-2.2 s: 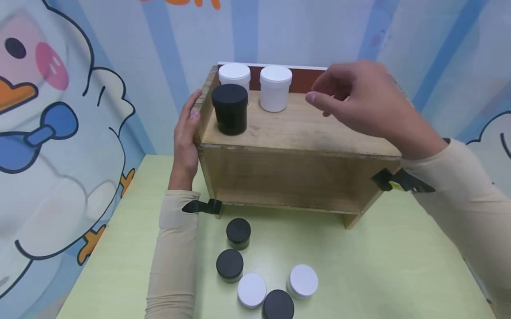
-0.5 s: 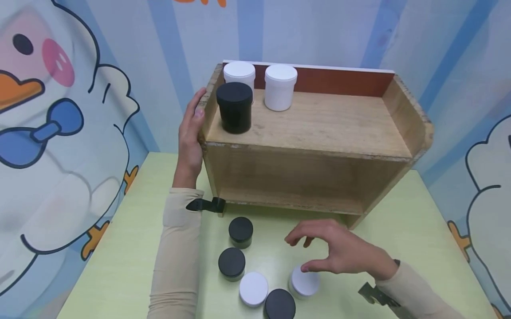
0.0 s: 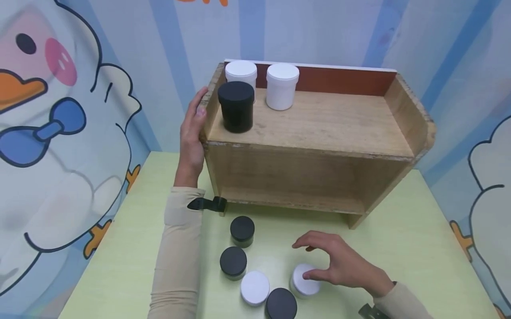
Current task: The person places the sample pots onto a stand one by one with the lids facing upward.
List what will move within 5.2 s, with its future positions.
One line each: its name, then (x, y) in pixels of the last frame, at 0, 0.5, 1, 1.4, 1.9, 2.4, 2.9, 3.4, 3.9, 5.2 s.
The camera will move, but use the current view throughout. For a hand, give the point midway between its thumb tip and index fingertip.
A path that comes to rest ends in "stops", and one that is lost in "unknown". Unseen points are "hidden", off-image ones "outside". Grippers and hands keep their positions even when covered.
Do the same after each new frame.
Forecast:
white sample pot: (305, 281) (305, 281) (306, 283) (307, 282) (307, 282) (308, 283) (308, 281) (305, 275) (303, 268) (304, 251)
right hand: (294, 254) (294, 267) (296, 268) (296, 270) (298, 268) (299, 269) (299, 266) (296, 261) (294, 255) (295, 240)

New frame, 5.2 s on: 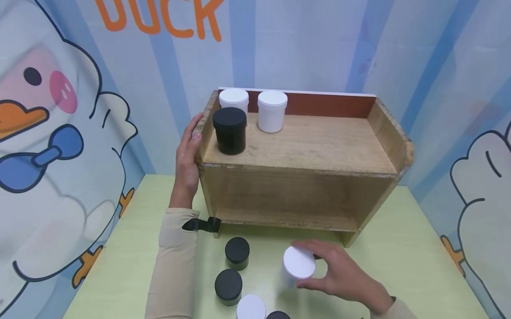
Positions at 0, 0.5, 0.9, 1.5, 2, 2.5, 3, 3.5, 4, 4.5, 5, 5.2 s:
white sample pot: (298, 267) (295, 259) (295, 251) (293, 236) (290, 215) (288, 198) (287, 176) (282, 149) (278, 134) (273, 130) stops
right hand: (290, 257) (287, 249) (288, 242) (287, 227) (285, 206) (284, 190) (282, 168) (276, 142) (271, 128) (267, 123) stops

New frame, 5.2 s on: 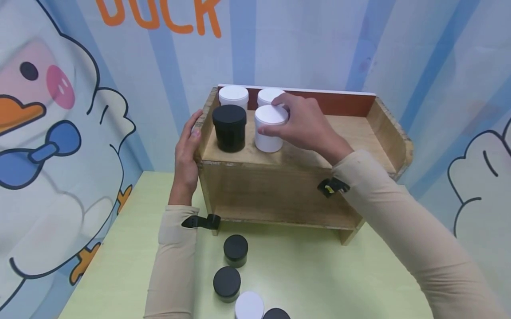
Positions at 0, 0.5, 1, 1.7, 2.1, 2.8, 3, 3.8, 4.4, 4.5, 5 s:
right hand: (265, 122) (267, 122) (283, 124) (310, 139) (293, 188) (265, 210) (256, 217) (239, 235) (235, 240) stops

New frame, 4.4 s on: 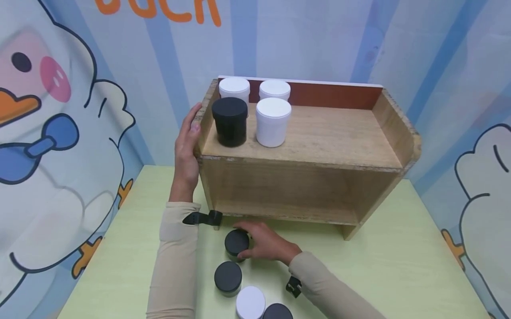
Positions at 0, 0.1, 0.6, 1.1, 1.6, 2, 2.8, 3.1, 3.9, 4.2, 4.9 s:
black sample pot: (237, 245) (237, 245) (236, 245) (234, 245) (236, 244) (238, 243) (247, 238) (257, 234) (275, 214) (281, 208) (295, 177)
right hand: (236, 235) (236, 235) (234, 237) (234, 237) (235, 236) (236, 236) (243, 230) (252, 226) (270, 209) (275, 201) (290, 169)

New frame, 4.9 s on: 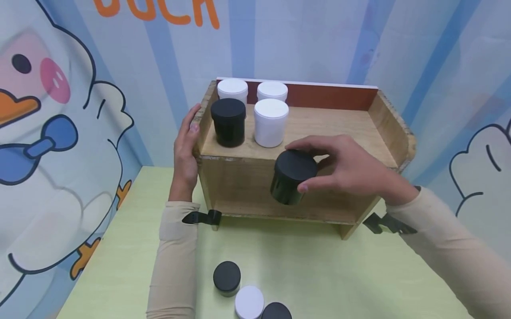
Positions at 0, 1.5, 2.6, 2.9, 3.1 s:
black sample pot: (293, 176) (319, 111) (315, 106) stops
right hand: (288, 168) (311, 103) (310, 97) (310, 96) unknown

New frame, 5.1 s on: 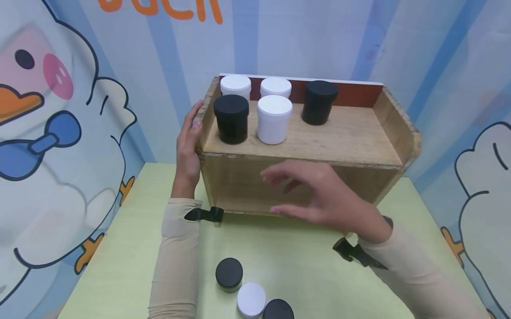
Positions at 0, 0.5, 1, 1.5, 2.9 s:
right hand: (267, 191) (248, 220) (236, 239) (229, 256) (228, 263)

